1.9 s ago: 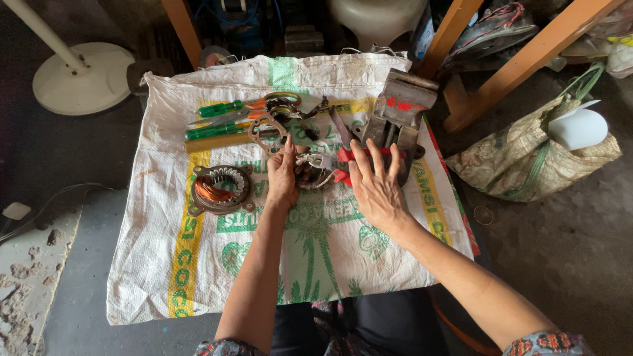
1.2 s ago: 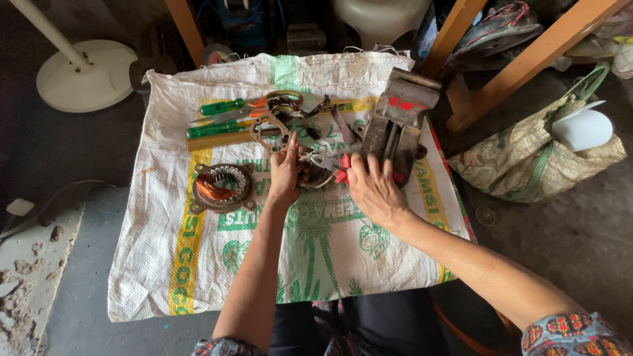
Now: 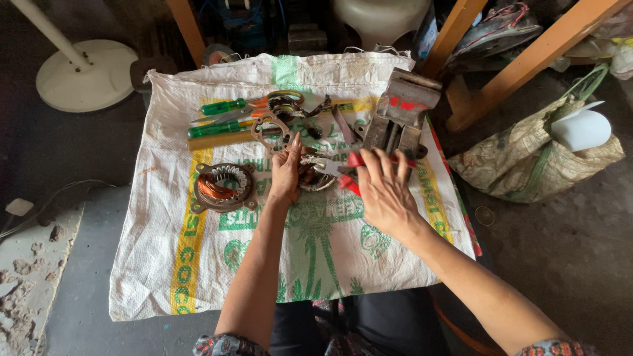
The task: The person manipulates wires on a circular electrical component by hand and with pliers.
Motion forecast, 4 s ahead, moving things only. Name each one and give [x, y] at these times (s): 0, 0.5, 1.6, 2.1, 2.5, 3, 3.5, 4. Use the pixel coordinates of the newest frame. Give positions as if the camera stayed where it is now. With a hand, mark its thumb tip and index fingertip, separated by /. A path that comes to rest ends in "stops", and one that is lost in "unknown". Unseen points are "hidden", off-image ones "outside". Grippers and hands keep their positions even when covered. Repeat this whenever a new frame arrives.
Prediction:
red-handled pliers: [351, 171] [351, 167] [350, 188] [343, 203] [355, 182] [353, 170] stops
right hand: [377, 189]/[366, 165] [367, 179]/[369, 163] [362, 208]/[367, 210] [344, 221]/[347, 223] [367, 201]/[365, 185] [374, 191]/[369, 162] [364, 179]/[368, 162] [369, 181]/[372, 162]

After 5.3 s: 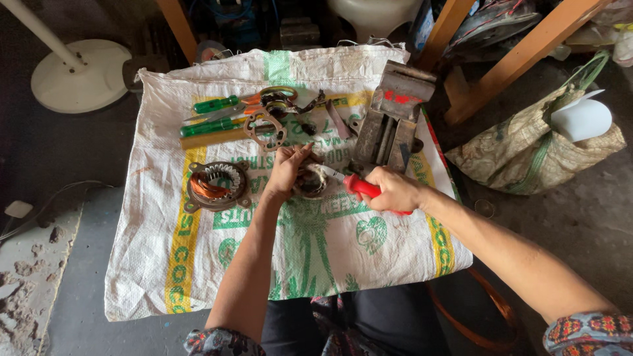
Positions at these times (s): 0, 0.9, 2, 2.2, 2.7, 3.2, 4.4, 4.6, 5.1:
red-handled pliers: [358, 185] [354, 175] [350, 191] [353, 195] [349, 184] [352, 178] [343, 169] [340, 172] [350, 181]
right hand: [373, 207]/[369, 204] [378, 199]/[371, 175] [367, 206]/[368, 203] [367, 215]/[369, 217] [367, 206]/[362, 202] [371, 195]/[368, 174] [365, 175]/[371, 174] [374, 181]/[370, 176] [367, 197]/[364, 198]

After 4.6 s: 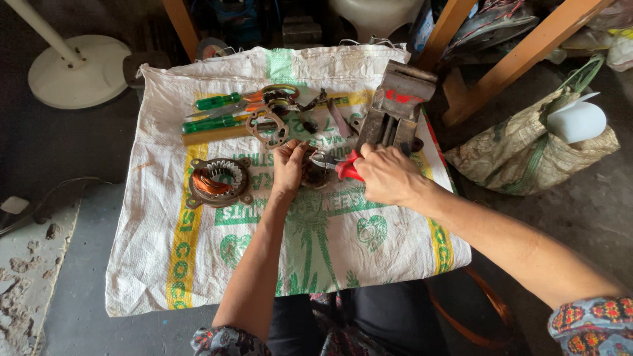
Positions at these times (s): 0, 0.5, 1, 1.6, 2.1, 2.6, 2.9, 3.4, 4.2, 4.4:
red-handled pliers: [349, 167] [357, 178] [355, 181] [376, 196] stops
left hand: [306, 142]/[311, 152] [310, 145]/[307, 160] [296, 137]/[310, 145] [299, 138]/[311, 147] [313, 145]/[314, 152] [330, 168]/[323, 149] [335, 169]/[325, 152] [326, 167]/[320, 151] [306, 144]/[315, 142] [307, 144]/[315, 143]
right hand: [378, 179]/[374, 174] [371, 195]/[367, 196] [361, 204]/[365, 202] [325, 154]/[322, 150] [348, 142]/[346, 153] [339, 137]/[336, 143] [317, 135]/[322, 146] [336, 139]/[335, 138] [332, 149]/[332, 151] [329, 144]/[331, 144]

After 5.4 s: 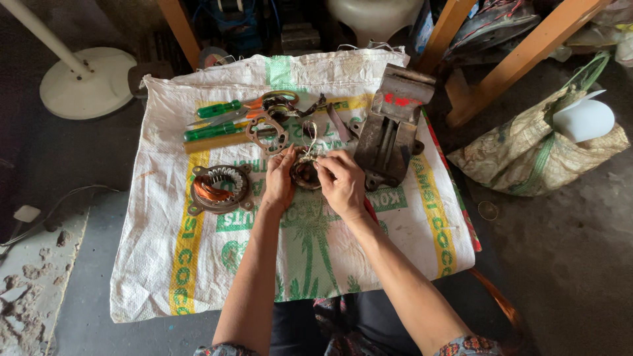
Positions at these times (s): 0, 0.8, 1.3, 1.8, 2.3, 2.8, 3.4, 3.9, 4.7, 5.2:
red-handled pliers: [366, 204] [366, 204] [366, 204] [366, 204] [366, 204] [366, 204] [366, 204] [366, 204] [337, 190] [341, 189]
left hand: [291, 151]/[301, 149] [295, 148]/[305, 151] [296, 150]/[306, 149] [298, 150]/[306, 153] [294, 151]/[300, 144] [294, 149]/[307, 150] [295, 150]/[307, 151] [295, 148]/[307, 150] [309, 166]/[309, 149] [307, 166]/[300, 151]
right hand: [318, 163]/[319, 159] [319, 161]/[325, 160] [319, 162]/[326, 161] [321, 162]/[326, 162] [320, 167]/[320, 167] [314, 160]/[315, 157] [314, 159]/[321, 160] [317, 163]/[324, 164] [325, 206]/[343, 181] [346, 209]/[354, 195]

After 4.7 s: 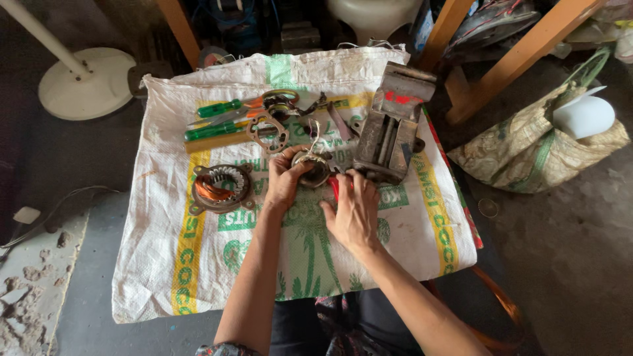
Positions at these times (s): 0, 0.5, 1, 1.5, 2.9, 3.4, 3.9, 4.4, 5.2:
red-handled pliers: [338, 189] [342, 188] [350, 183] [347, 179] [341, 173] [348, 177] [347, 179] [347, 173] [342, 188]
left hand: [310, 165]/[310, 148] [308, 165]/[301, 150] [306, 169]/[303, 153] [305, 169]/[301, 153] [302, 161]/[301, 149] [304, 163]/[302, 150] [303, 162]/[300, 149] [301, 164]/[296, 152] [298, 163]/[299, 147]
right hand: [326, 204]/[344, 179] [347, 208]/[354, 193] [368, 207]/[364, 188] [369, 207]/[364, 190] [348, 184]/[337, 184] [359, 202]/[364, 194] [361, 205]/[363, 192] [363, 188]/[365, 182] [352, 209]/[355, 213]

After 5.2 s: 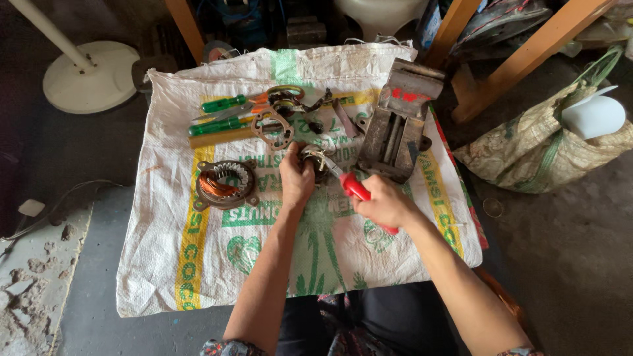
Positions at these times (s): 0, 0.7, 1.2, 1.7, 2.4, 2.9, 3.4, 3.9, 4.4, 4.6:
red-handled pliers: [352, 185] [359, 171] [354, 172] [364, 178] [351, 192] [348, 175] [354, 181] [351, 172] [354, 164] [353, 160]
right hand: [360, 207]/[364, 211] [376, 201]/[374, 175] [376, 193]/[367, 182] [379, 200]/[378, 201] [368, 208]/[359, 205] [362, 196]/[365, 188] [368, 207]/[371, 191] [360, 200]/[364, 183] [373, 192]/[371, 171] [368, 177]/[368, 159]

